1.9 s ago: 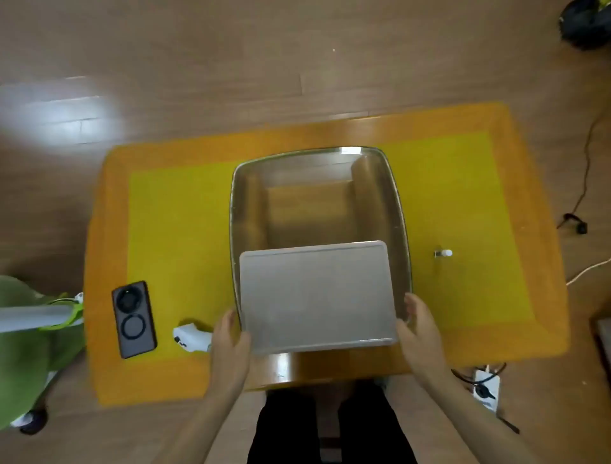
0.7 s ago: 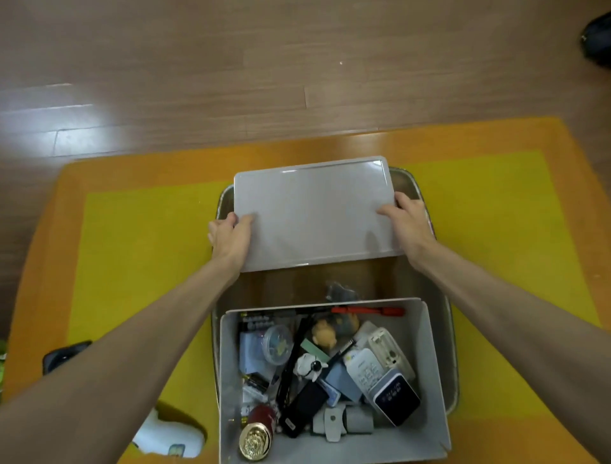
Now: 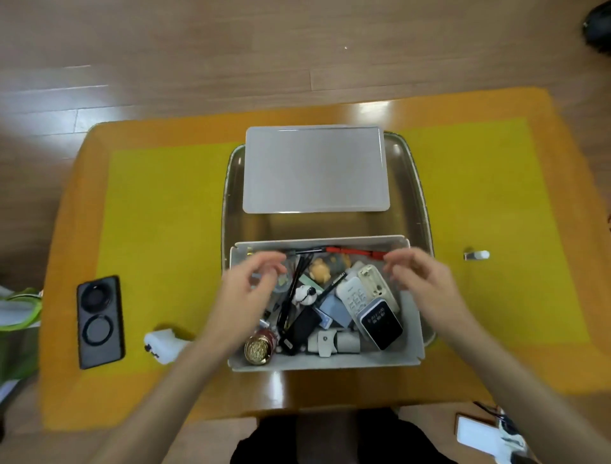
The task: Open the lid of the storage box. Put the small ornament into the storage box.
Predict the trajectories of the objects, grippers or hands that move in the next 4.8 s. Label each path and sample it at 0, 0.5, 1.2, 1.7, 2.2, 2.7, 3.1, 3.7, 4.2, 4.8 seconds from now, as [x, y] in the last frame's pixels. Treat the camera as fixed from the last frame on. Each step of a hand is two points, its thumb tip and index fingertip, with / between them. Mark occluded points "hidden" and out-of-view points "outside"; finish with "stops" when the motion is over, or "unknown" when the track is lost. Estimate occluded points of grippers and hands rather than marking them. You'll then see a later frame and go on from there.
small bottle with white cap: [476, 255] [476, 255] [476, 255] [441, 253] [417, 261] [398, 268] [385, 273] hidden hidden hidden
white figurine with black hat: [305, 295] [305, 295] [305, 295] [305, 295] [305, 295] [305, 295] [303, 303] [291, 299] [241, 301] [222, 298]
black rectangular device: [300, 330] [300, 330] [300, 330] [300, 330] [300, 330] [300, 330] [300, 330] [300, 330] [300, 330] [295, 318]
black-faced device with white rim: [381, 324] [379, 329] [378, 350] stops
left hand: [274, 271]/[290, 258] [349, 294]/[350, 282] [339, 308]/[333, 298] [316, 259]/[321, 256] [296, 288]/[295, 275] [299, 289]/[299, 275] [293, 307]/[295, 294] [301, 308]/[295, 289] [253, 303]/[241, 290] [237, 302]/[225, 284]
right hand: [395, 271]/[383, 263] [365, 321]/[371, 285] [464, 269]/[487, 244] [426, 272]/[433, 273] [372, 255]/[360, 255] [394, 276]/[385, 282] [384, 281]/[375, 274] [347, 295]/[343, 290] [303, 295]/[301, 289] [307, 338]/[302, 308]

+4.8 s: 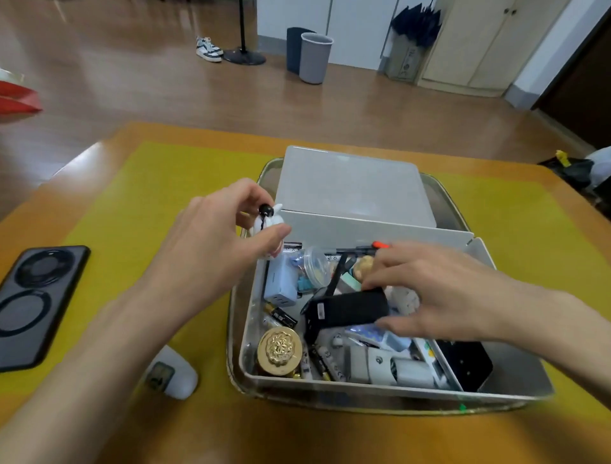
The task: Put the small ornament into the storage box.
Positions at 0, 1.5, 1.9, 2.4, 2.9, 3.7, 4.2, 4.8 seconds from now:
white figurine with black hat: [268, 228] [343, 254] [338, 248] [344, 246] [394, 244] [404, 269] stops
white rabbit figurine: hidden hidden hidden [397, 291] [497, 237] [472, 265] [463, 274] [455, 279]
red pen: [382, 246] [382, 246] [382, 246] [382, 246] [382, 246] [382, 246] [382, 246] [378, 262]
black rectangular device: [347, 309] [300, 349] stops
left hand: [293, 230]/[277, 212] [388, 256]/[366, 240] [383, 250]/[363, 233] [393, 246]/[370, 228] [425, 249]/[433, 238] [421, 256]/[425, 247] [393, 263]/[389, 256] [390, 273]/[368, 268]
right hand: [375, 327]/[359, 295] [440, 280]/[431, 281] [375, 280]/[400, 293] [412, 282]/[419, 293] [534, 231]/[525, 248] [488, 255]/[491, 263] [477, 257]/[475, 264] [463, 264]/[460, 263]

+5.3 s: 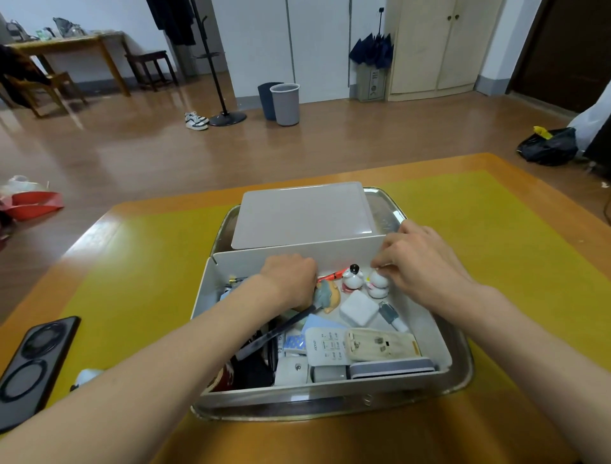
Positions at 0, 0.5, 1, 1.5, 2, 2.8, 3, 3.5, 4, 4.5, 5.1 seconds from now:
small bottle with white cap: [392, 318] [392, 318] [392, 318] [392, 318] [392, 318] [392, 318] [392, 318] [392, 318] [385, 308] [378, 298] [363, 303]
white figurine with black hat: [353, 278] [353, 278] [353, 278] [352, 280] [345, 280] [356, 270] [357, 270] [355, 270] stops
white rabbit figurine: [378, 282] [376, 286] [370, 278] [374, 285] [381, 287] [381, 269] [377, 265] [377, 267] [377, 262] stops
orange and blue animal figurine: [327, 295] [327, 295] [327, 295] [327, 295] [327, 295] [327, 295] [327, 295] [327, 295] [326, 298] [329, 297] [324, 255]
red pen: [332, 276] [332, 257] [271, 297] hidden hidden hidden [271, 328] stops
left hand: [307, 277]/[303, 280] [308, 266]/[304, 265] [271, 300]/[249, 299] [353, 274]/[350, 266] [334, 252]/[347, 250] [353, 256]/[358, 248] [359, 262]/[365, 255] [352, 258]/[359, 258] [329, 303]/[325, 278] [331, 310]/[312, 294] [334, 258]/[312, 253]
right hand: [378, 263]/[367, 261] [370, 270]/[369, 266] [376, 254]/[374, 254] [370, 271]/[367, 273] [396, 269]/[373, 260] [396, 266]/[379, 262] [389, 260]/[370, 255] [383, 251]/[365, 250] [386, 303]/[387, 296] [389, 297]/[379, 287] [372, 299]/[356, 298]

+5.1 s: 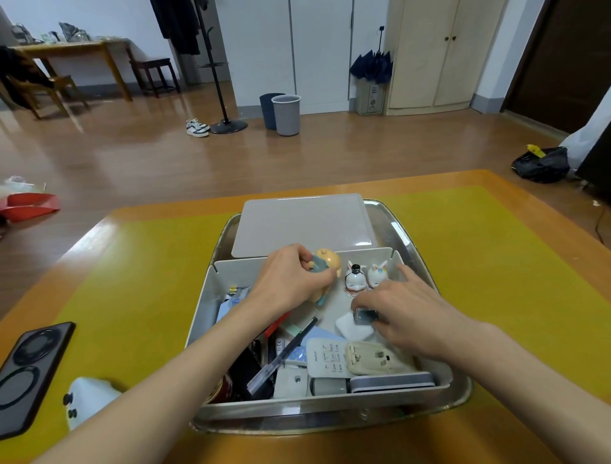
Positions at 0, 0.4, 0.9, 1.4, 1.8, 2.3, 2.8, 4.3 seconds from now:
small bottle with white cap: [366, 316] [372, 334] [362, 302] [356, 291] [350, 292] [347, 292] [347, 294] hidden
orange and blue animal figurine: [325, 266] [330, 283] [329, 308] [330, 305] [330, 303] [333, 301] [325, 299] [325, 299]
light blue charger: [323, 335] [323, 335] [323, 335] [323, 335] [323, 335] [323, 335] [323, 335] [330, 291]
light blue charger: [227, 309] [227, 309] [227, 309] [227, 309] [227, 309] [227, 309] hidden [219, 324]
left hand: [336, 269]/[313, 264] [340, 277]/[314, 282] [329, 276]/[315, 280] [332, 317]/[312, 305] [339, 316]/[323, 301] [341, 316]/[328, 301] [318, 307]/[315, 292] [228, 337]/[238, 279]
right hand: [372, 312]/[357, 310] [373, 332]/[355, 328] [365, 303]/[346, 294] [356, 282]/[356, 284] [351, 285]/[350, 280] [345, 288]/[346, 285] [347, 289]/[348, 279] [335, 283]/[341, 298]

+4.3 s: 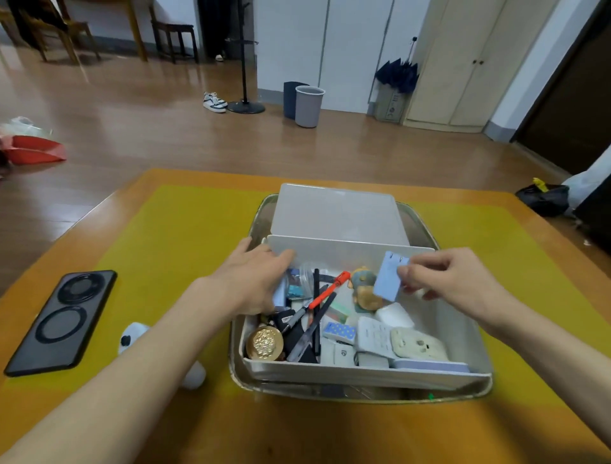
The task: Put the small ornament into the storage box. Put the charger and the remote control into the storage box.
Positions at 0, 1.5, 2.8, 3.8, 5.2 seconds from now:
light blue charger: [390, 276] [424, 285] [419, 295] hidden [417, 299]
light blue charger: [280, 292] [361, 250] [388, 289] [388, 310] [445, 284]
left hand: [278, 306]/[291, 254] [363, 267]/[346, 257] [367, 305]/[370, 280] [334, 309]/[334, 293] [390, 335]/[377, 320]
right hand: [398, 270]/[402, 284] [418, 297]/[416, 268] [430, 284]/[423, 280] [353, 312]/[371, 303] [402, 290]/[396, 272]

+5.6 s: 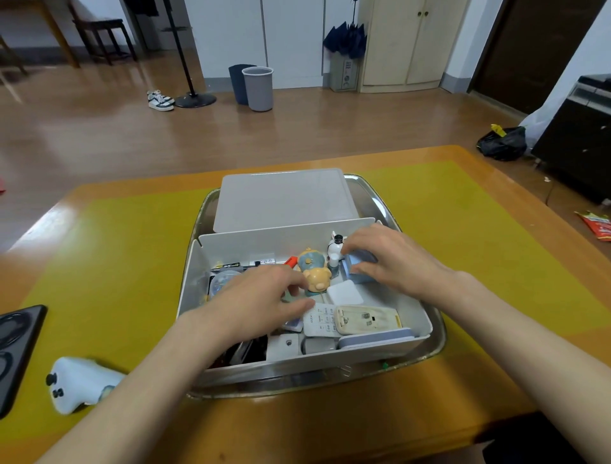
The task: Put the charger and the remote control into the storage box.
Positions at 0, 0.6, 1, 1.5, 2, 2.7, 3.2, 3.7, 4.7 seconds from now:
white square charger: [345, 294] [345, 294] [345, 294] [341, 294] [359, 267] [367, 288] [375, 290] [374, 285] [377, 282]
red bottle with ornate gold cap: [203, 354] [203, 354] [203, 354] [206, 346] [205, 344] [323, 270] [351, 276] [347, 283] [347, 283]
left hand: [316, 298]/[310, 288] [240, 296]/[255, 266] [223, 303]/[240, 279] [227, 355]/[216, 333] [224, 360]/[217, 324] [341, 274]/[339, 252] [365, 287]/[357, 269] [352, 264]/[342, 252] [326, 278]/[320, 265]
right hand: [350, 269]/[341, 252] [356, 295]/[336, 281] [355, 307]/[335, 278] [345, 298]/[330, 282] [373, 278]/[359, 255] [385, 287]/[366, 278] [393, 283]/[377, 277] [377, 288]/[372, 275] [357, 293]/[363, 286]

